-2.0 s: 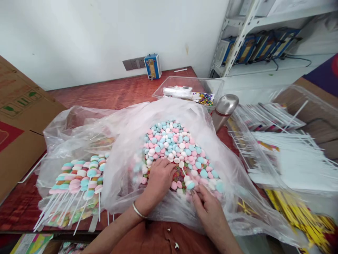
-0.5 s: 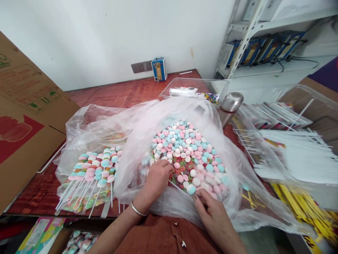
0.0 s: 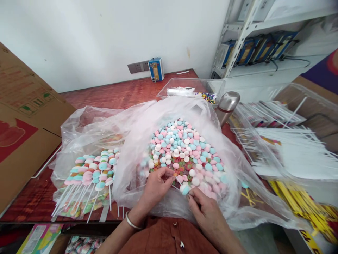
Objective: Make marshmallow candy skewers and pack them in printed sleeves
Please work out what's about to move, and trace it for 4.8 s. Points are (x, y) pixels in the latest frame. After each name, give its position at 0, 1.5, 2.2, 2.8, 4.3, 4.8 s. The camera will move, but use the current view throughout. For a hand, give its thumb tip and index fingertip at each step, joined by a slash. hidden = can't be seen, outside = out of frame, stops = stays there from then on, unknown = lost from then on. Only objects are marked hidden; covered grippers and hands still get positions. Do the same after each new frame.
marshmallow skewer with blue base: (183, 188) (204, 176) (203, 175) (203, 172) (201, 167) (195, 170)
white marshmallow: hidden hidden hidden (190, 144) (198, 161) (192, 162)
orange candy ring: (175, 175) (203, 173) (202, 171) (202, 168) hidden (194, 167)
left hand: (175, 178)/(176, 172) (183, 155)/(184, 155) (187, 141)/(190, 142) (189, 145)/(191, 142) (199, 164)/(202, 160) (153, 165)/(156, 166)
right hand: (189, 197)/(192, 205) (207, 183)/(206, 192) (207, 180)/(203, 188) (206, 178)/(203, 187) (201, 171)/(199, 179) (199, 176)/(199, 183)

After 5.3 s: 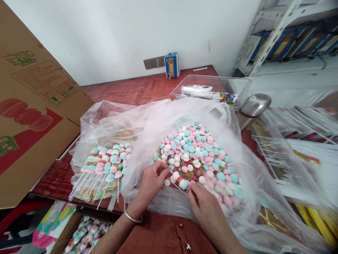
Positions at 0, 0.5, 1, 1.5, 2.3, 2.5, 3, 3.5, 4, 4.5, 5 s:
marshmallow skewer with blue base: (181, 181) (182, 189) (191, 185) (183, 187) (185, 184) (186, 181) (190, 182) (196, 177) (200, 177) stops
white marshmallow: (176, 176) (177, 183) (187, 178) (178, 181) (180, 178) (181, 175) (187, 176) (193, 172) (198, 171) stops
orange candy ring: (180, 181) (181, 187) (191, 183) (182, 185) (184, 182) (185, 180) (190, 181) (196, 177) (200, 176) stops
left hand: (169, 168)/(169, 169) (174, 180)/(172, 180) (164, 167)/(168, 169) (168, 171)/(171, 171) (176, 172)/(175, 170) (178, 167)/(182, 168) (185, 169)/(190, 171) (178, 160)/(181, 154) (174, 150)/(178, 150) (168, 154)/(169, 149) (167, 152)/(170, 148)
right hand: (190, 190)/(188, 198) (191, 199)/(190, 206) (199, 195)/(199, 205) (192, 197)/(192, 206) (195, 197)/(189, 201) (198, 196)/(190, 188) (198, 195)/(195, 205) (199, 188)/(199, 199) (205, 188)/(203, 197) stops

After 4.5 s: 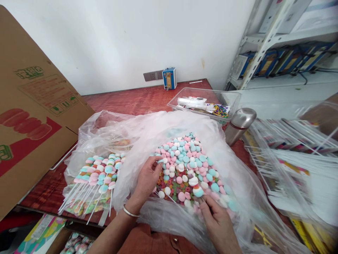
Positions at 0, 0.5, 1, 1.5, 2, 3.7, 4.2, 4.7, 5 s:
marshmallow skewer with blue base: (196, 187) (195, 187) (193, 186) (184, 185) (184, 184) (179, 179) (143, 183) (102, 164) (111, 170)
white marshmallow: (193, 181) (192, 181) (190, 180) (181, 180) (181, 179) (177, 179) (141, 183) hidden hidden
pale blue marshmallow: (163, 161) (162, 160) (165, 159) (172, 165) (178, 167) (172, 167) (133, 172) (102, 159) hidden
orange candy ring: (196, 187) (195, 187) (193, 186) (183, 185) (184, 185) hidden hidden hidden hidden
left hand: (162, 164)/(163, 159) (162, 162)/(165, 158) (166, 161)/(166, 156) (173, 165)/(172, 161) (178, 170)/(178, 164) unknown
right hand: (199, 201)/(199, 210) (199, 200)/(198, 209) (196, 200)/(196, 209) (188, 199)/(192, 214) (188, 198)/(191, 213) (182, 200)/(182, 205) (154, 202)/(150, 192) (188, 199)/(186, 194) (179, 206)/(180, 207)

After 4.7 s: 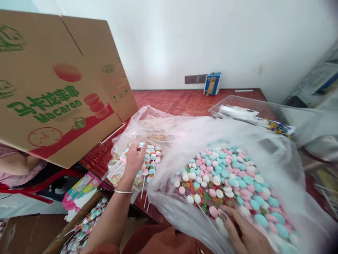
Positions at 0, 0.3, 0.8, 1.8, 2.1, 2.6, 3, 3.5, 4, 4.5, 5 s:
marshmallow skewer with blue base: (142, 150) (147, 156) stops
white skewer stick: hidden hidden (205, 221) (207, 222) (210, 228) outside (263, 242) (237, 223) (236, 210) (227, 208) (227, 209)
white marshmallow: hidden hidden hidden hidden hidden hidden hidden hidden (219, 179) (224, 187) (222, 188)
left hand: (144, 143)/(143, 139) (144, 143)/(141, 136) (190, 221)/(187, 228) (214, 228)/(215, 221) (210, 216)/(214, 222) (211, 231)/(217, 209) (206, 209)/(209, 217) (212, 182)/(219, 178) (218, 182)/(222, 179) (228, 190)/(227, 183) (229, 197)/(227, 183)
right hand: (222, 215)/(218, 208) (207, 217)/(208, 219) (220, 246)/(219, 252) (215, 230)/(210, 240) (220, 234)/(216, 242) outside (254, 247)/(273, 232) (248, 240)/(236, 225) (245, 232)/(236, 207) (236, 226)/(224, 203) (238, 230)/(225, 207)

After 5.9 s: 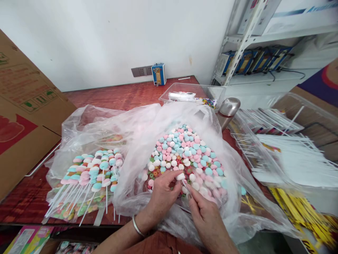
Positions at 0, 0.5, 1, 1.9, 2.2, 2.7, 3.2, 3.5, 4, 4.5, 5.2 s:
white marshmallow: (181, 176) (183, 184) (186, 186) (190, 188) (188, 188) (188, 188) (186, 188) (185, 188) (182, 191) (185, 191) (191, 189)
red candy ring: hidden hidden hidden hidden (180, 176) (182, 179) (184, 182) (183, 182) (180, 186) (183, 186) (188, 185)
left hand: (179, 181)/(184, 171) (172, 195)/(174, 175) (172, 175)/(175, 175) (180, 176)/(182, 177) (182, 176)/(180, 175) (184, 179)/(182, 179) (177, 172)/(176, 169) (177, 172)/(176, 172) (175, 179)/(175, 177) (170, 175)/(176, 173) (183, 178)/(184, 177)
right hand: (191, 197)/(182, 183) (185, 188)/(185, 197) (191, 191)/(193, 201) (194, 194)/(197, 205) (192, 195)/(195, 205) (192, 195)/(194, 204) (191, 195)/(191, 204) (189, 194)/(192, 206) (185, 199)/(187, 210) (189, 197)/(192, 209) (195, 196)/(197, 208)

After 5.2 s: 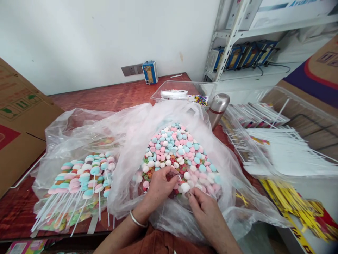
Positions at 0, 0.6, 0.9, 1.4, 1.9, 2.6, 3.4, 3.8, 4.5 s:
white skewer stick: (184, 186) (185, 183) (181, 181) (181, 178) (188, 174) (186, 173) (188, 171) (186, 172) (186, 173)
white marshmallow: (185, 188) (186, 184) (181, 183) (182, 182) (189, 176) (187, 176) (189, 174) (187, 176) (187, 175)
blue marshmallow: hidden hidden hidden hidden hidden hidden (178, 155) (177, 156) (181, 162)
red candy ring: (182, 183) hidden hidden hidden (187, 171) (185, 170) stops
left hand: (178, 176)/(179, 175) (180, 183)/(185, 178) (177, 171)/(184, 175) (182, 173)/(190, 177) (173, 150)/(176, 151) (176, 144)/(179, 141) (181, 158)/(179, 152) (182, 160)/(179, 154) (182, 165)/(184, 159)
right hand: (189, 194)/(192, 205) (188, 192)/(188, 202) (183, 193)/(180, 194) (182, 185)/(176, 183) (188, 182)/(189, 193) (189, 181)/(188, 191) (191, 181)/(190, 192) (189, 183)/(190, 195) (186, 179)/(187, 190)

